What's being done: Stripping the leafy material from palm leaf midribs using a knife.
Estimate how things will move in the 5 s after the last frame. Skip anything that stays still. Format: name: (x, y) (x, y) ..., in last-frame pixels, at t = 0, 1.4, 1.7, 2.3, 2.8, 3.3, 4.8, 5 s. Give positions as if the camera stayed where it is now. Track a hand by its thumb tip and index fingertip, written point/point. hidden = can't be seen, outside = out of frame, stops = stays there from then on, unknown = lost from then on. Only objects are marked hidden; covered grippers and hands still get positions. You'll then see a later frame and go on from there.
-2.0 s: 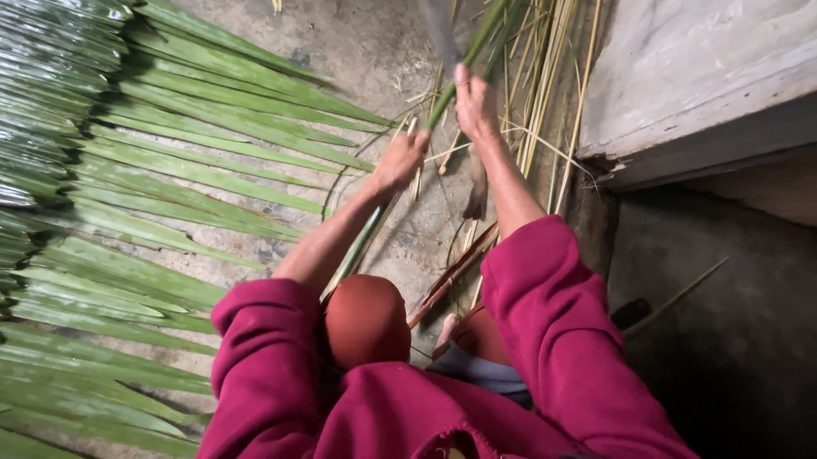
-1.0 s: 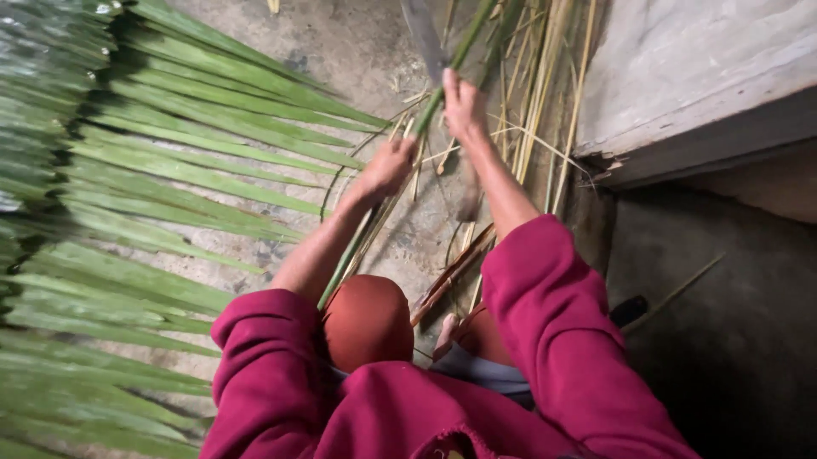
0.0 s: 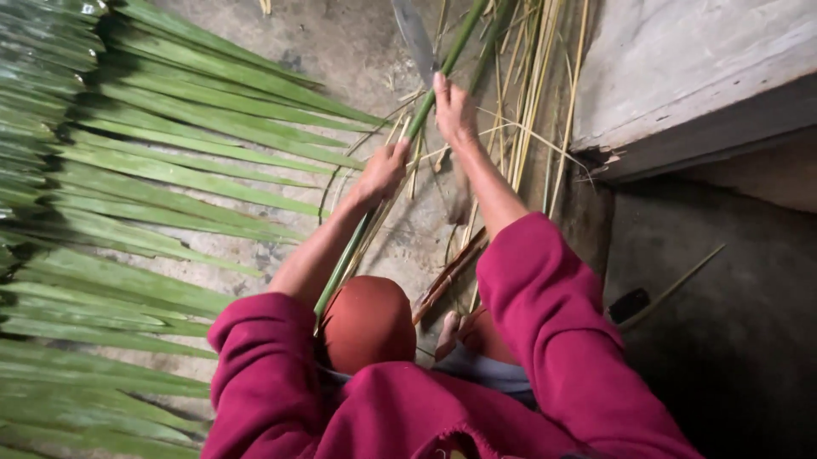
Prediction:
long knife with wooden handle: (437, 92) (436, 89) (429, 109) (436, 109) (422, 116) (425, 113) (418, 118) (412, 121)
green palm leaf midrib: (416, 122) (402, 152) (410, 138) (407, 149) (408, 134) (400, 157) stops
left hand: (404, 141)/(402, 169) (390, 180)/(391, 203) (408, 148)/(406, 164) (399, 157)/(397, 185) (402, 137)/(400, 166) (377, 209)/(378, 229) (375, 194)/(377, 216) (394, 168)/(391, 194)
right hand: (438, 79)/(436, 105) (438, 78)/(434, 106) (427, 96)/(424, 122) (433, 98)/(431, 118) (415, 109)/(415, 128) (420, 106)/(420, 125) (409, 121)/(410, 137) (405, 121)/(402, 139)

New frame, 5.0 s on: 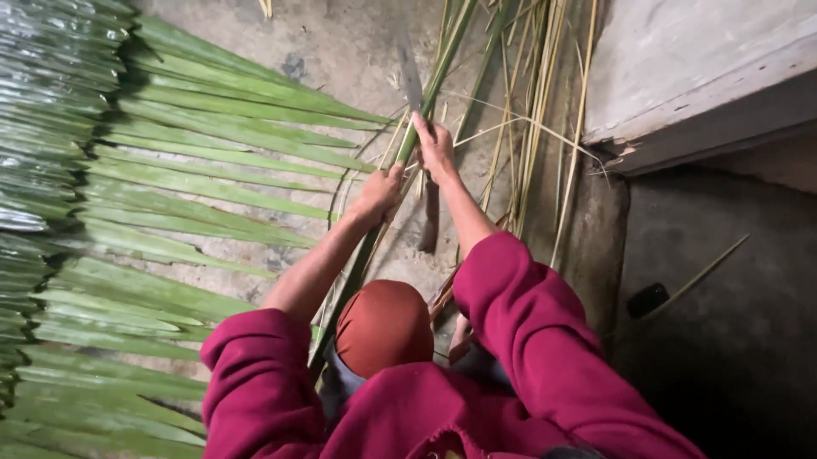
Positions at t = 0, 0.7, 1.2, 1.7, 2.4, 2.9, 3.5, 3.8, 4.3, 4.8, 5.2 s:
long knife with wooden handle: (420, 117) (420, 114) (414, 122) (405, 128) (428, 99) (418, 110) (437, 100) (439, 101) (464, 115) (464, 137) (466, 186)
green palm leaf midrib: (406, 150) (401, 154) (403, 143) (400, 155) (407, 150) (403, 133) (415, 135) (429, 111) (473, 85) (494, 67) (487, 53)
left hand: (403, 165)/(401, 192) (389, 179)/(388, 196) (404, 150)/(401, 179) (386, 171)/(390, 194) (393, 181)/(390, 209) (403, 141)/(403, 169) (408, 154)/(414, 183) (426, 125)/(428, 154) (465, 89)/(465, 109) (469, 68)/(467, 90) (454, 40)/(447, 66)
right hand: (412, 117)/(411, 136) (417, 112)/(416, 131) (409, 120)/(410, 139) (403, 123)/(400, 144) (431, 85)/(426, 116) (417, 106)/(411, 132) (438, 89)/(426, 118) (447, 91)/(430, 111) (474, 104)/(456, 135) (476, 143)/(454, 170) (496, 180)/(463, 217)

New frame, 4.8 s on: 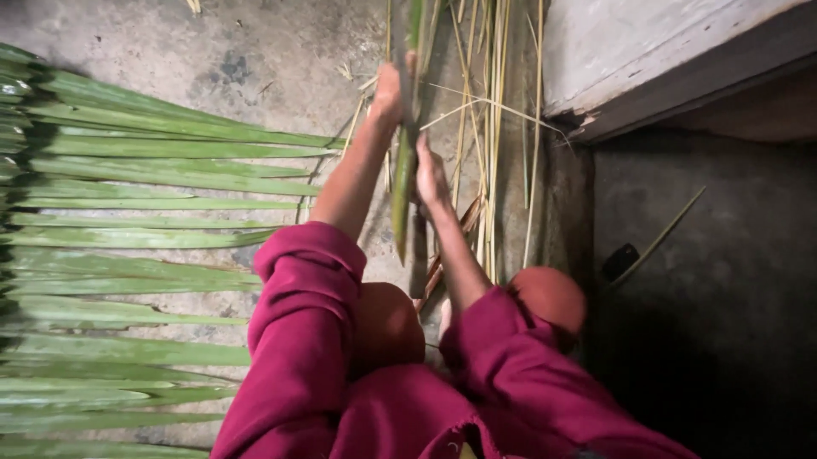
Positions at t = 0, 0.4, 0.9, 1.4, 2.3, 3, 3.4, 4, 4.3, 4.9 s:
long knife with wooden handle: (411, 134) (416, 189) (428, 189) (494, 164) (491, 147) (440, 146) (427, 134) (429, 134) (428, 132) (418, 130)
green palm leaf midrib: (412, 77) (389, 70) (435, 84) (360, 110) (355, 141) stops
green palm leaf midrib: hidden hidden hidden hidden hidden (364, 202) (381, 206) stops
left hand: (411, 57)/(413, 79) (391, 29)/(388, 57) (444, 62)/(451, 64) (365, 111)/(364, 115) (319, 303)/(317, 293) (376, 175)/(376, 180) (397, 176)/(397, 186) (401, 181)/(404, 189) stops
right hand: (425, 140)/(407, 169) (446, 179)/(418, 221) (479, 163)/(439, 209) (531, 150)/(485, 184) (526, 119)/(480, 155) (415, 151)/(435, 166) (389, 151)/(419, 159) (396, 142)/(422, 153) (405, 141)/(417, 153) (403, 141)/(413, 150)

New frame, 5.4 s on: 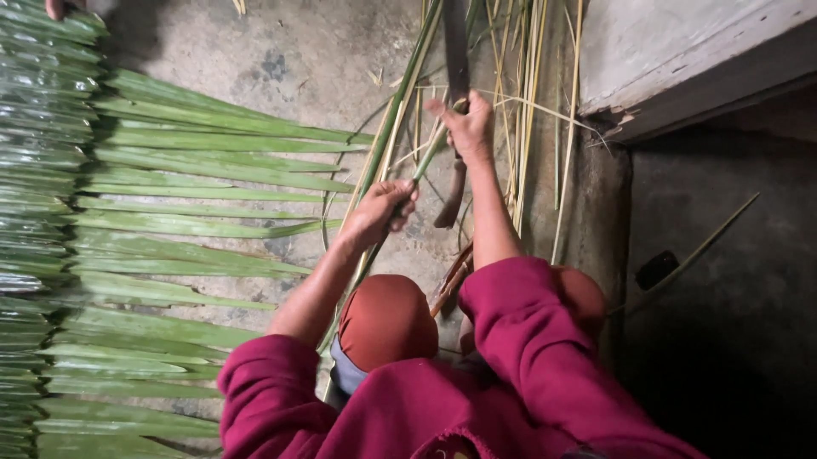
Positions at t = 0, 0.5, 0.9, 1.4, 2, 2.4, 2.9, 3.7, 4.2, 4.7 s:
long knife with wooden handle: (458, 96) (434, 103) (455, 88) (436, 98) (423, 97) (439, 87) (441, 89) (431, 87) (432, 83) (431, 75)
green palm leaf midrib: (405, 198) (401, 180) (410, 187) (407, 178) (410, 147) (413, 160) (422, 145) (421, 127) (419, 118) (416, 133)
left hand: (413, 178)/(415, 195) (414, 149)/(420, 165) (406, 179)/(411, 199) (404, 170)/(408, 191) (415, 127)/(418, 147) (406, 172)/(416, 190) (415, 157)/(425, 181) (421, 133)/(432, 153) (418, 116)/(429, 142) (404, 151)/(417, 166)
right hand: (425, 96)/(452, 109) (403, 117)/(429, 123) (430, 86)/(443, 100) (415, 95)/(433, 111) (425, 90)/(421, 123) (453, 79)/(438, 102) (463, 67)/(438, 87) (452, 70)/(433, 92) (445, 70)/(429, 95) (442, 74)/(425, 98)

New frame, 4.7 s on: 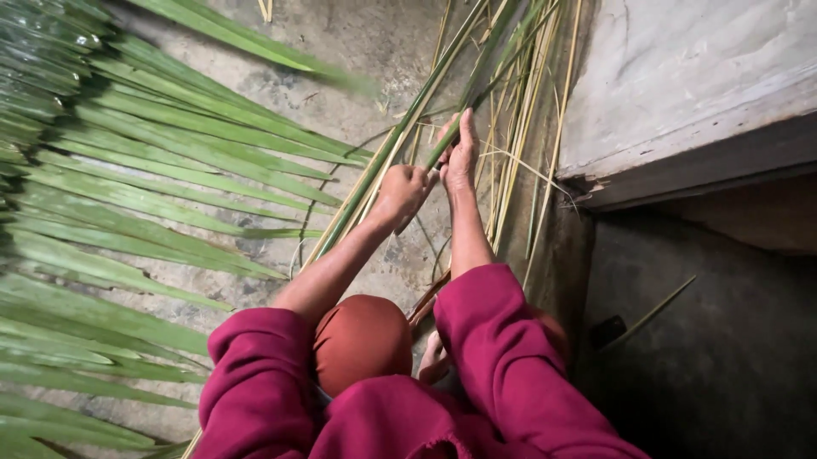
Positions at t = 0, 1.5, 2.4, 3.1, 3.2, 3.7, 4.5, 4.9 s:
long knife with wooden handle: (460, 108) (438, 119) (424, 122) (424, 126) (430, 121) (433, 118) (413, 131) (419, 129)
green palm leaf midrib: (434, 156) (420, 144) (405, 147) (407, 156) (409, 153) (406, 163) (396, 155) (396, 171)
left hand: (419, 169)/(427, 186) (417, 145)/(423, 163) (405, 150)/(409, 167) (401, 162)/(407, 179) (403, 157)/(408, 173) (397, 168)/(399, 185) (394, 156)/(399, 174) (388, 177)/(392, 194)
right hand: (470, 109)/(450, 126) (441, 123)/(434, 131) (421, 131)/(417, 135) (413, 128)/(414, 134) (415, 128)/(415, 132) (420, 125)/(420, 130) (397, 139)/(400, 132) (393, 138)/(402, 135)

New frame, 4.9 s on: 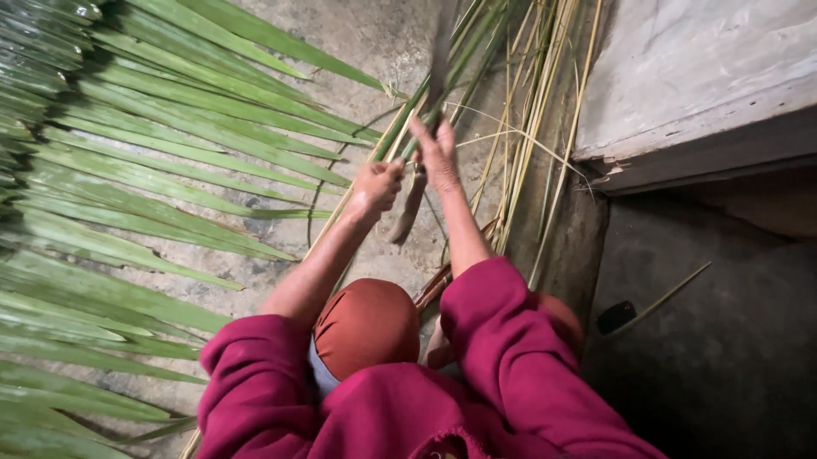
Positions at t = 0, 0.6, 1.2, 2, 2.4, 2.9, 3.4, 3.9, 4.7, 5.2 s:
long knife with wooden handle: (431, 110) (425, 110) (424, 115) (424, 115) (429, 112) (420, 110) (447, 112) (440, 119) (442, 119) (428, 126)
green palm leaf midrib: (406, 153) (403, 150) (403, 150) (404, 148) (403, 166) (407, 137) (415, 165) (422, 151) (425, 143) (413, 154)
left hand: (397, 159)/(401, 176) (400, 157)/(403, 175) (399, 149)/(399, 172) (401, 149)/(405, 170) (389, 184)/(395, 205) (410, 138)/(414, 154) (404, 181)/(411, 195) (421, 157)/(428, 173) (417, 148)/(426, 161) (408, 161)/(417, 175)
right hand: (404, 118)/(414, 116) (406, 114)/(415, 122) (395, 122)/(408, 126) (400, 119)/(412, 124) (406, 118)/(416, 125) (426, 106)/(414, 128) (444, 114)/(439, 121) (445, 119)/(439, 133) (435, 121)/(428, 126) (433, 128)/(427, 138)

